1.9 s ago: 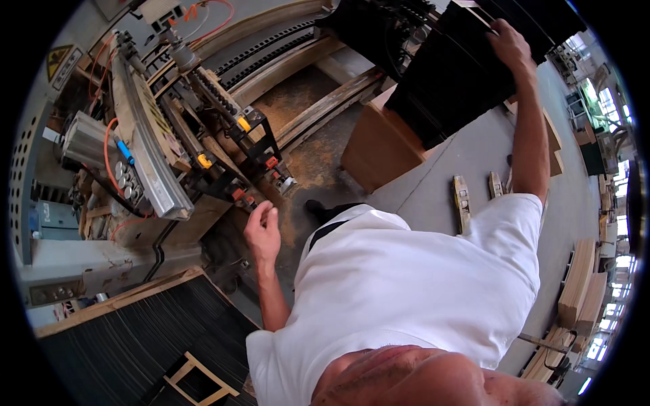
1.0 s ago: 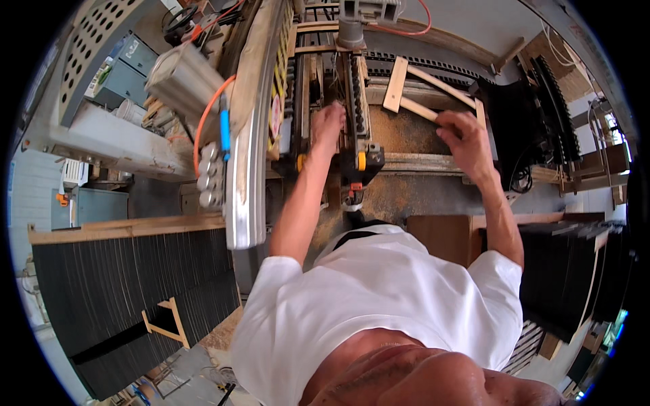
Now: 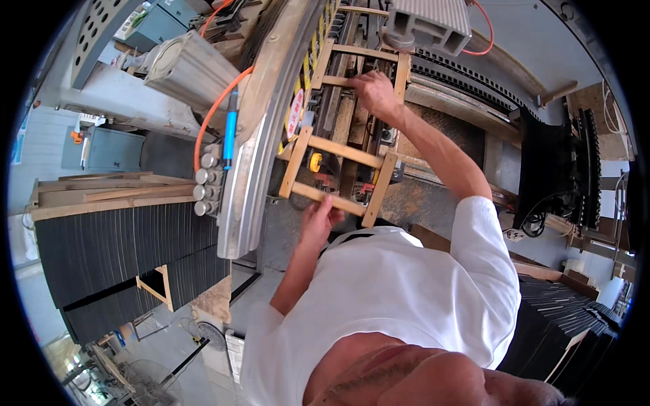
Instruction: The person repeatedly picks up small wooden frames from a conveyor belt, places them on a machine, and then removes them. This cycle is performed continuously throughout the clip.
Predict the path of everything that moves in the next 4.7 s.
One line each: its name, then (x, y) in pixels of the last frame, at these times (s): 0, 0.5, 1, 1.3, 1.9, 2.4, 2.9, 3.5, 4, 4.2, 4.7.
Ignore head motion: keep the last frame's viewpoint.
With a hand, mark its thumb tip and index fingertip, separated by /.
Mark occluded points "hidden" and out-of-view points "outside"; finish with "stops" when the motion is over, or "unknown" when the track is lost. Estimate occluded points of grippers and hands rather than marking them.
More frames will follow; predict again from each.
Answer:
small wooden frame: (337, 177) (290, 230) (284, 229) (289, 233) (254, 259) (157, 311) (155, 272) (153, 291) stops
small wooden frame: (362, 71) (365, 33) (361, 24) (363, 23) (362, 19) (364, 32) stops
small wooden frame: hidden hidden hidden hidden hidden hidden hidden hidden (587, 321) (577, 238) (507, 132)
left hand: (327, 197)/(334, 199) (293, 242)/(298, 244) (287, 241)/(291, 243) (292, 244)/(296, 245) (269, 274)/(271, 269) (158, 327)/(157, 319) (151, 283)/(149, 287) (306, 249)/(310, 244) (318, 236)/(321, 231) (313, 227)/(315, 223) (362, 113)/(364, 112)
right hand: (360, 91)/(350, 83) (366, 49)/(366, 50) (362, 37)/(361, 37) (364, 36)/(363, 36) (362, 35)/(363, 33) (318, 147)/(311, 136) (330, 215)/(328, 207) (560, 318)/(568, 318) (572, 336)/(584, 328) (572, 255)/(586, 242) (521, 138)/(525, 128)

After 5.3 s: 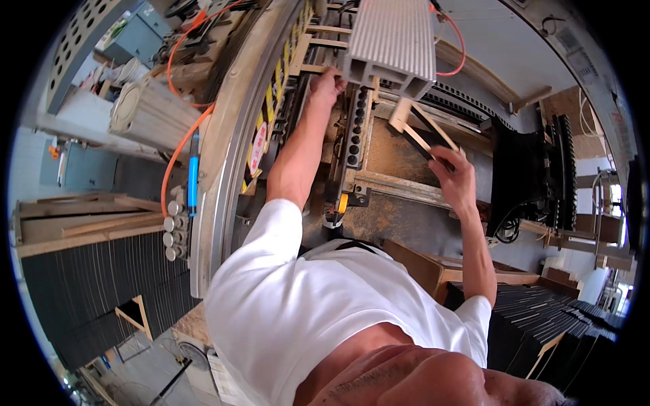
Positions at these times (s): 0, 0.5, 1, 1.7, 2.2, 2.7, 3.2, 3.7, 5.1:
small wooden frame: (325, 56) (302, 213) (296, 225) (259, 245) (259, 256) (207, 295) (131, 304) (123, 302) (128, 310)
small wooden frame: (427, 132) (337, 88) (338, 58) (342, 48) (343, 42) (337, 38) (342, 57) stops
left hand: (333, 67)/(334, 70) (291, 234)/(297, 233) (291, 250)/(299, 249) (262, 263)/(265, 262) (263, 270)/(266, 268) (221, 314)/(223, 308) (128, 321)/(131, 316) (132, 305)/(124, 306) (321, 208)/(321, 204)
right hand: (433, 164)/(434, 151) (335, 110)/(325, 101) (343, 73)/(332, 68) (346, 64)/(346, 62) (340, 56)/(338, 55) (326, 54)/(331, 47) (298, 193)/(294, 185) (332, 229)/(334, 222) (468, 231)/(474, 222)

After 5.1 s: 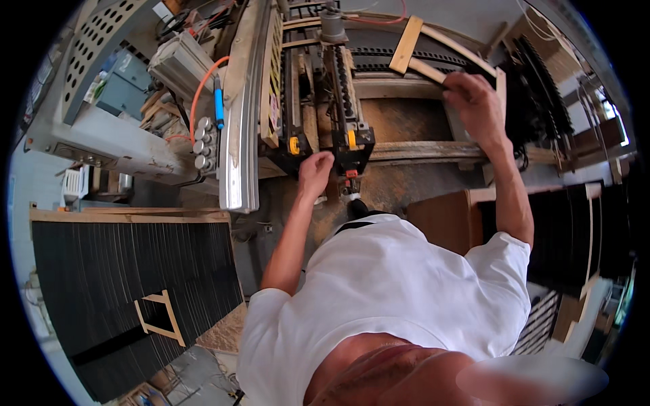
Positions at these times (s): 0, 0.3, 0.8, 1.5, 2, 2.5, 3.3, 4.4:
small wooden frame: (303, 33) (303, 33) (305, 45) (312, 184) (292, 222) (299, 231) (273, 253) (155, 315)
small wooden frame: (449, 61) (429, 64) (393, 67) (304, 54) (300, 33) (299, 32) (298, 29) (302, 35)
left hand: (331, 158)/(330, 158) (319, 71)/(322, 78) (309, 59)/(312, 60) (316, 214)/(321, 212) (301, 242)/(305, 241) (308, 246)/(311, 245) (289, 270)/(292, 267) (158, 335)/(154, 337)
right hand: (454, 94)/(453, 84) (435, 91)/(435, 81) (401, 86)/(399, 78) (311, 70)/(304, 69) (304, 47)/(302, 49) (301, 46)/(296, 46) (302, 40)/(298, 39) (330, 212)/(326, 203)

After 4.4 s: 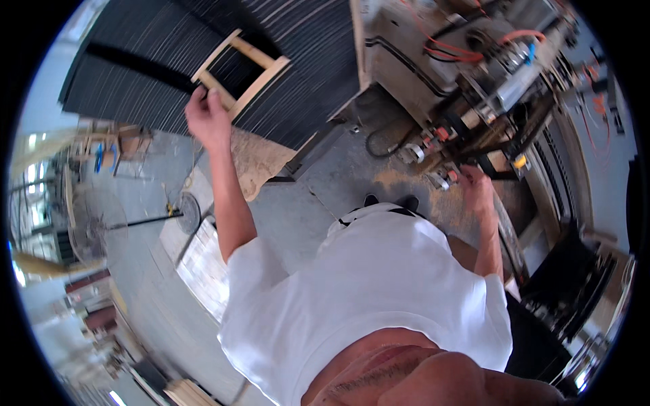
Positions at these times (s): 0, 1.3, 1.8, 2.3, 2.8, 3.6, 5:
small wooden frame: (557, 71) (557, 71) (557, 71) (548, 69) (540, 118) (471, 132) (318, 126)
small wooden frame: hidden (558, 376) (611, 231) (594, 174) (561, 105) (548, 68) (545, 66)
left hand: (216, 92)/(205, 91) (466, 186)/(469, 183) (486, 152)/(485, 151) (536, 76)/(536, 81) (502, 123)/(501, 128) (432, 154)/(431, 157) (281, 159)/(284, 157)
right hand: (461, 176)/(463, 168) (542, 384)/(546, 385) (592, 251)/(598, 245) (576, 197)/(579, 190) (545, 115)/(545, 108) (538, 76)/(534, 70) (541, 66)/(541, 60)

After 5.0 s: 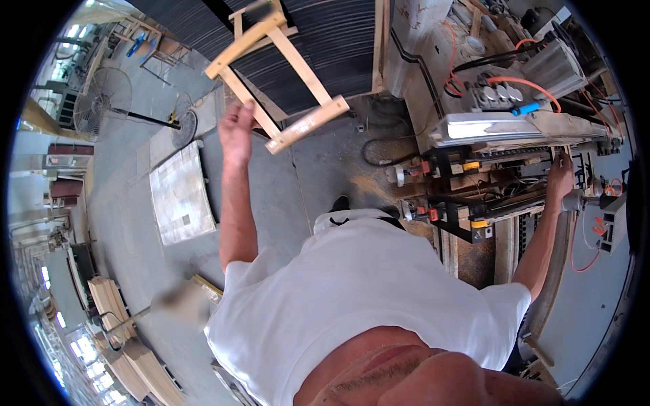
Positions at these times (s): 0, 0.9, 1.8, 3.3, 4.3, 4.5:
small wooden frame: (277, 83) (260, 22) stops
small wooden frame: (561, 157) (553, 159) hidden (563, 170) (399, 174) (378, 162)
small wooden frame: hidden hidden hidden (528, 280) (550, 172) (558, 168)
left hand: (250, 101)/(256, 102) (271, 39)/(263, 23) (289, 37)/(284, 16) (553, 166)/(551, 172) (374, 178)/(370, 181) (358, 170)/(355, 173)
right hand: (558, 158)/(561, 153) (452, 210)/(458, 205) (470, 374)/(477, 378) (515, 294)/(523, 289) (540, 178)/(540, 171) (548, 171)/(548, 168)

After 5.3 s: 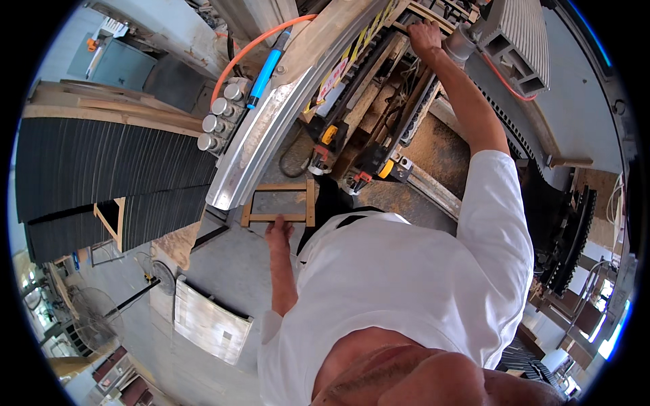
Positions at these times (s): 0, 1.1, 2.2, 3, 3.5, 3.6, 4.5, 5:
small wooden frame: (279, 203) (121, 255) (107, 220) stops
small wooden frame: (425, 21) (424, 29) (424, 29) (424, 29) (424, 29) (424, 29) (324, 184) (273, 191)
small wooden frame: hidden hidden hidden (527, 245) (501, 172) (501, 177) (407, 61) (420, 30)
left hand: (280, 216)/(282, 218) (121, 278)/(121, 268) (285, 229)/(290, 223) (301, 198)/(305, 193) (399, 80)/(398, 84) (412, 58)/(412, 66) (305, 194)/(309, 197) (267, 206)/(270, 209)
right hand: (415, 33)/(413, 32) (358, 100)/(353, 88) (485, 332)/(499, 333) (495, 264)/(505, 254) (483, 197)/(489, 187) (483, 200)/(489, 191) (400, 82)/(391, 67) (415, 45)/(412, 45)

